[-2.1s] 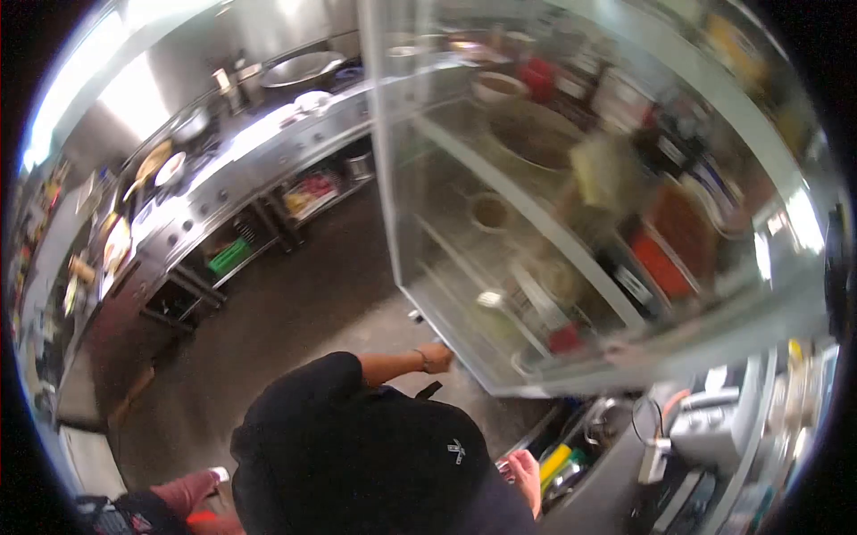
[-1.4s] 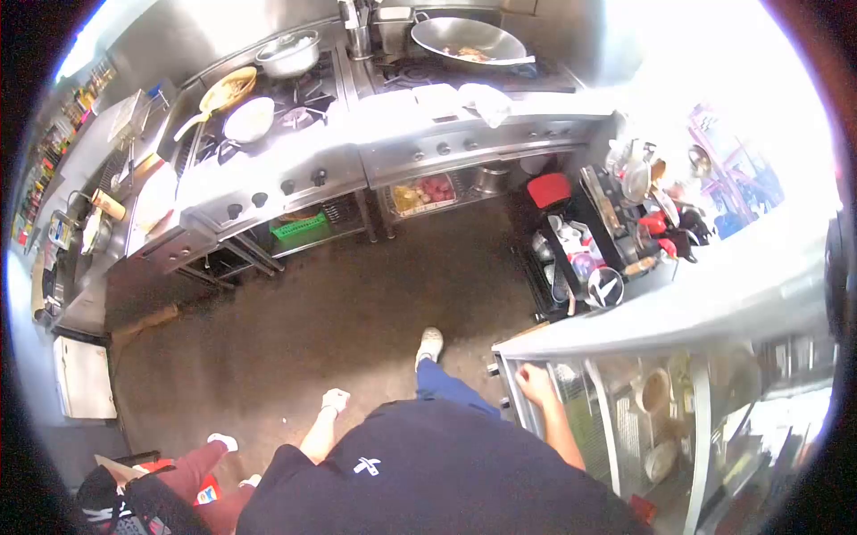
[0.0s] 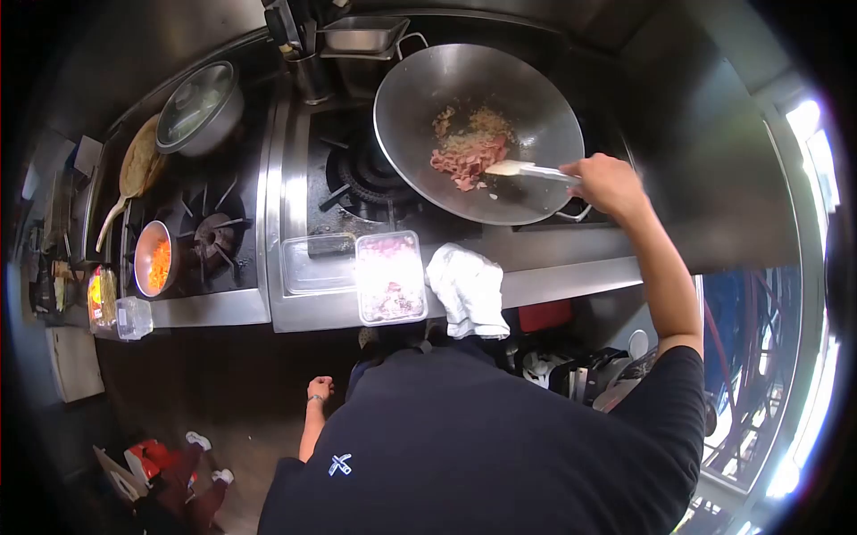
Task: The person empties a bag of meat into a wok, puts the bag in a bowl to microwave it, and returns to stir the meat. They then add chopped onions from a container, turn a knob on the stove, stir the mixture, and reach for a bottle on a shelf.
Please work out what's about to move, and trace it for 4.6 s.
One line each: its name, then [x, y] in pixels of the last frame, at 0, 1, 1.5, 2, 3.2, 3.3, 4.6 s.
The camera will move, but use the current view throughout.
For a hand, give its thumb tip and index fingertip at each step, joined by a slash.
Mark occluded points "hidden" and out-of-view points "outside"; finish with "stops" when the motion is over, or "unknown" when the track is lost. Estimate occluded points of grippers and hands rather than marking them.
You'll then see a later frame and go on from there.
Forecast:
white spatula: [529, 170] [523, 133] [523, 138] [532, 135] [508, 152] [507, 144] [458, 125]
left hand: [329, 373]/[331, 376] [367, 319]/[362, 318] [367, 307]/[361, 314] stops
right hand: [575, 182]/[565, 165] [549, 140]/[549, 135] [554, 142]/[557, 139] [555, 139]/[562, 137] [545, 137]/[543, 122] [547, 127]/[544, 115] [498, 102]/[495, 98]

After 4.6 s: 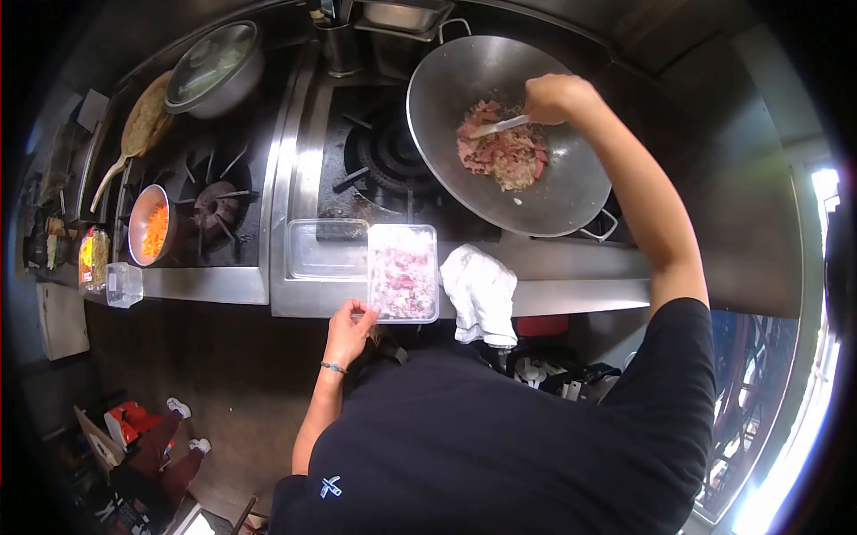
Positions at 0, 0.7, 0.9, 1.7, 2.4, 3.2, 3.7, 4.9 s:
white spatula: [501, 126] [526, 125] [523, 116] [552, 128] [559, 189] [592, 234] stops
clear plastic container of chopped onions: [403, 273] [403, 273] [403, 273] [403, 272] [405, 274] [420, 274] [464, 211] [490, 184]
clear plastic lid: [403, 272] [403, 272] [403, 272] [403, 271] [405, 272] [422, 270] [467, 206] [508, 188]
left hand: [376, 304]/[368, 310] [378, 296]/[368, 304] [378, 298]/[368, 304] [378, 297]/[368, 302] [379, 291]/[378, 291] [379, 276]/[431, 229] [425, 191]/[473, 166] [458, 159]/[505, 146]
right hand: [545, 108]/[541, 103] [553, 107]/[564, 108] [551, 99]/[557, 99] [580, 113]/[584, 111] [600, 211]/[590, 197] [427, 356]/[453, 266] [487, 267]/[488, 220] [534, 225]/[531, 196]

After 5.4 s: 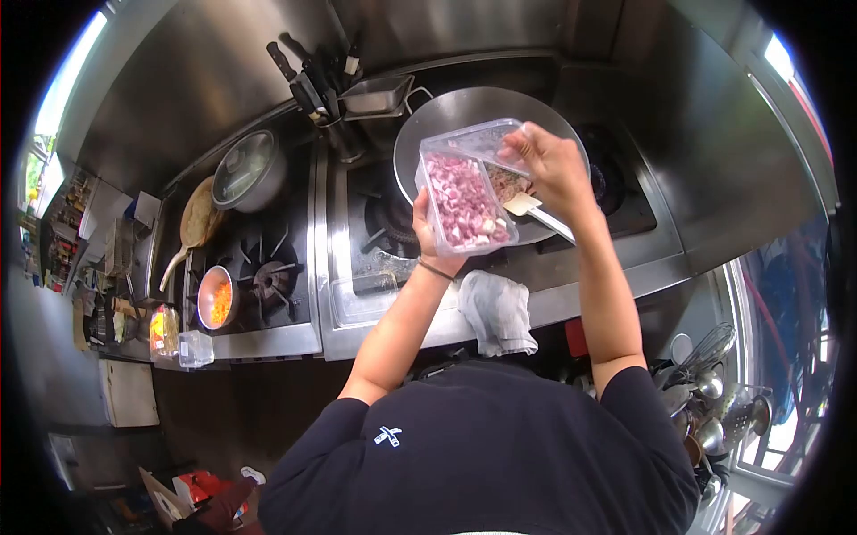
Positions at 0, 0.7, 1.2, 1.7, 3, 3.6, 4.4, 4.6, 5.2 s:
clear plastic container of chopped onions: [465, 202] [485, 187] [469, 179] [466, 176] [466, 166] [457, 154] [483, 115] [487, 125] [433, 155]
clear plastic lid: [479, 142] [530, 88] [501, 155] [507, 136] [542, 106] [512, 104] [487, 106] [486, 119] [431, 152]
left hand: [421, 187]/[456, 165] [442, 165]/[480, 151] [425, 153]/[458, 138] [423, 156]/[454, 139] [425, 147]/[456, 131] [419, 142]/[453, 120] [419, 109]/[467, 78] [426, 116]/[476, 85] [384, 157]/[424, 130]
right hand: [509, 137]/[507, 138] [561, 52]/[554, 62] [534, 162]/[528, 139] [536, 150]/[530, 130] [573, 107]/[569, 88] [535, 124]/[527, 105] [506, 115]/[506, 66] [504, 123]/[516, 76] [476, 136]/[456, 115]

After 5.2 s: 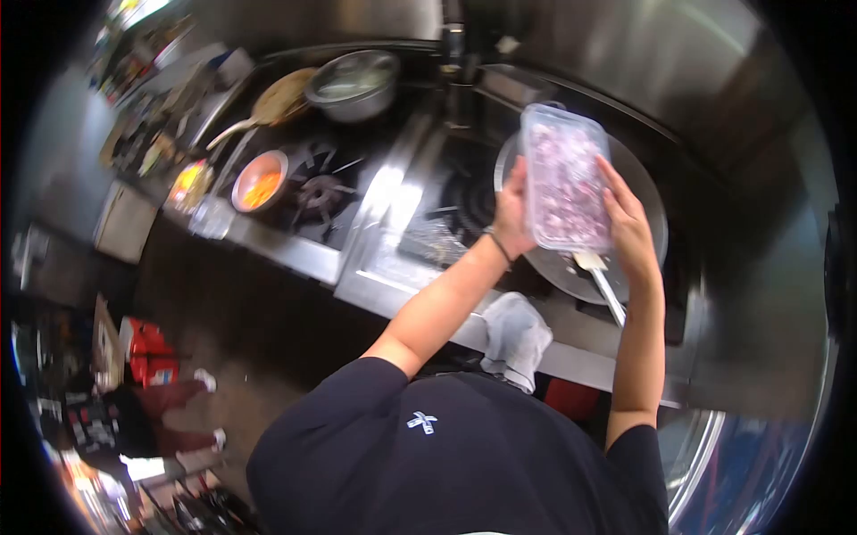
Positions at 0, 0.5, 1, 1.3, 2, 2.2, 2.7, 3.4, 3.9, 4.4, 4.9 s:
white spatula: [603, 285] [603, 285] [603, 285] [603, 285] [603, 285] [603, 285] [603, 285] [603, 285] [603, 285] [616, 289] [657, 295]
clear plastic container of chopped onions: [566, 181] [504, 206] [421, 244] [376, 261] [406, 294] [405, 293] [394, 311] [354, 226] stops
clear plastic lid: [566, 177] [507, 203] [422, 242] [376, 260] [406, 293] [405, 292] [393, 309] [354, 223] stops
white kitchen towel: [516, 340] [516, 340] [516, 340] [516, 340] [516, 340] [516, 340] [516, 340] [530, 337] [478, 320] [511, 310] [633, 339]
left hand: [518, 152]/[565, 151] [440, 189]/[478, 180] [350, 238]/[360, 227] [303, 253]/[318, 236] [342, 276]/[355, 262] [333, 286]/[346, 271] [337, 294]/[348, 292] [345, 245]/[331, 238] [466, 287]/[472, 283] [520, 293]/[527, 289] [654, 321]/[659, 325]
right hand: [606, 187]/[598, 156] [529, 197]/[519, 190] [415, 251]/[416, 232] [367, 267]/[369, 246] [388, 282]/[395, 291] [388, 267]/[388, 273] [407, 272]/[410, 271] [525, 342]/[528, 321] [594, 313]/[619, 294] [625, 315]/[630, 313] [677, 346]/[684, 336]

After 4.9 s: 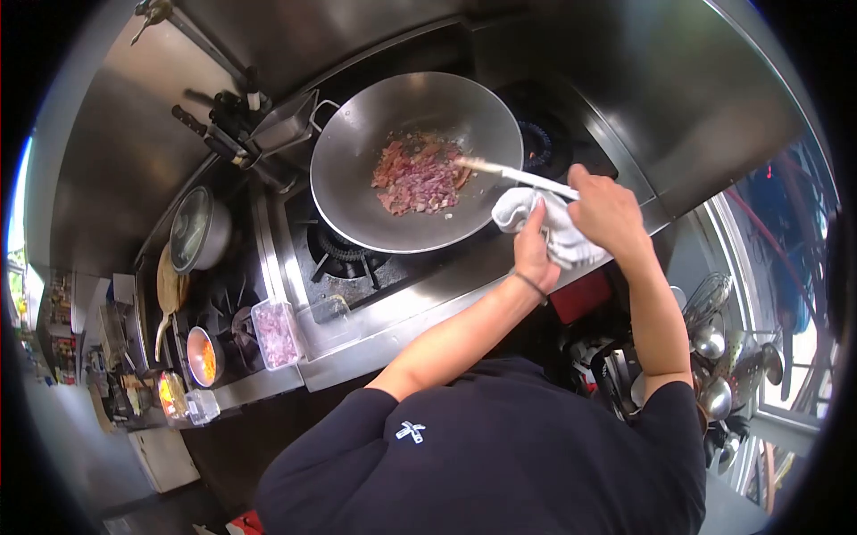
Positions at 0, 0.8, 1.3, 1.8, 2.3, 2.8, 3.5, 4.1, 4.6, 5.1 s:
large steel wok: [416, 162] [416, 162] [414, 170] [415, 167] [401, 174] [414, 157] [433, 149] [492, 134] [497, 125] [495, 126]
white spatula: [516, 175] [512, 159] [459, 238] [426, 247] [429, 244] [452, 231] [453, 235] [525, 199] [543, 138] [535, 132]
white kitchen towel: [546, 225] [539, 222] [438, 283] [393, 302] [420, 275] [413, 275] [405, 270] [437, 217] [456, 205] [427, 278]
left hand: [540, 197]/[553, 194] [533, 195]/[549, 189] [453, 263]/[468, 256] [366, 289]/[384, 276] [416, 262]/[425, 257] [400, 257]/[414, 249] [392, 243]/[400, 238] [424, 181]/[435, 179] [445, 169]/[454, 171] [398, 267]/[410, 254]
right hand: [583, 198]/[582, 182] [568, 189]/[563, 174] [469, 278]/[483, 267] [414, 299]/[431, 275] [443, 289]/[439, 263] [449, 281]/[448, 255] [446, 290]/[452, 263] [559, 217]/[557, 202] [570, 153]/[574, 154] [568, 125]/[568, 118]

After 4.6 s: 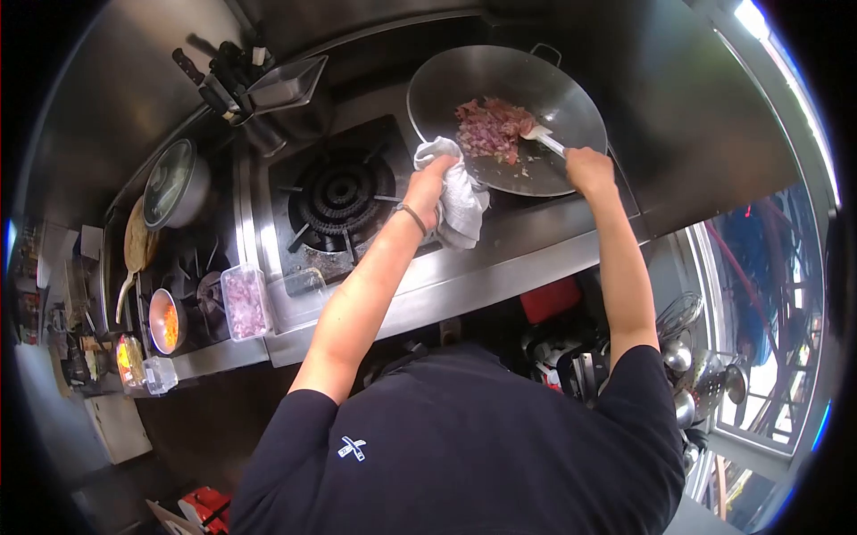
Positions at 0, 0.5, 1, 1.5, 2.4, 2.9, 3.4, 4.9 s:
white spatula: [548, 140] [542, 133] [523, 123] [550, 101] [518, 129] [539, 158] [533, 119] [523, 155]
white kitchen towel: [454, 191] [415, 258] [381, 307] [465, 192] [447, 181] [452, 190] stops
left hand: [452, 153]/[460, 156] [391, 244]/[403, 233] [355, 301]/[365, 286] [469, 164]/[460, 161] [450, 152]/[448, 150] [455, 161]/[440, 160] stops
right hand: [572, 159]/[575, 161] [577, 133]/[577, 127] [553, 135]/[554, 132] [574, 108]/[577, 108] [562, 136]/[558, 129] [579, 166]/[577, 165] [557, 124]/[556, 121] [568, 158]/[566, 155]

